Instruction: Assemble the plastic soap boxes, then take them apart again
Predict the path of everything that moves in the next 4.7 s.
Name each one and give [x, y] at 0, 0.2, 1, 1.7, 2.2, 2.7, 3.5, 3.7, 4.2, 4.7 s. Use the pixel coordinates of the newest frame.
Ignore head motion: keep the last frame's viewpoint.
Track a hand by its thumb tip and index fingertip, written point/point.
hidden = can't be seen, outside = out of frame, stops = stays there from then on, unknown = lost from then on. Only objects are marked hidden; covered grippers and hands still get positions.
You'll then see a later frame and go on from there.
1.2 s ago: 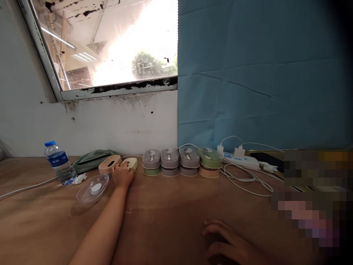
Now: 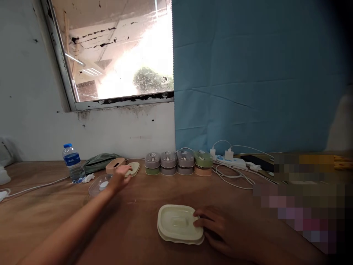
cream soap box base: [180, 224] [181, 222] [183, 230] [179, 226] [178, 227] [170, 229] [171, 232] stops
pink slotted soap box insert: [115, 165] [123, 170] [178, 210] [180, 217] [178, 218] [171, 222] stops
clear soap box lid with sticker: [99, 185] [99, 185] [99, 185] [99, 185] [105, 185] [146, 187] [174, 200] [168, 193] [171, 206] [171, 217]
right hand: [210, 233]/[195, 228] [211, 233]/[196, 227] [207, 241]/[191, 205] [214, 245]/[190, 227] [212, 240]/[189, 228] [186, 236]/[176, 198] [172, 234]/[177, 193] [176, 236]/[181, 194] [190, 234]/[181, 203] [193, 254]/[174, 210]

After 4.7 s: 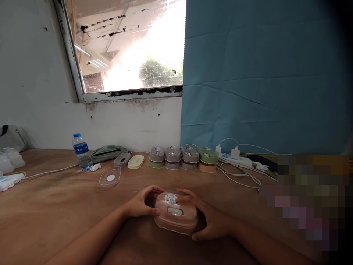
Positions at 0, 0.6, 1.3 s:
cream soap box base: [176, 221] [176, 221] [172, 214]
left hand: [159, 216]/[163, 192] [158, 219]/[163, 193] [139, 172]/[140, 163]

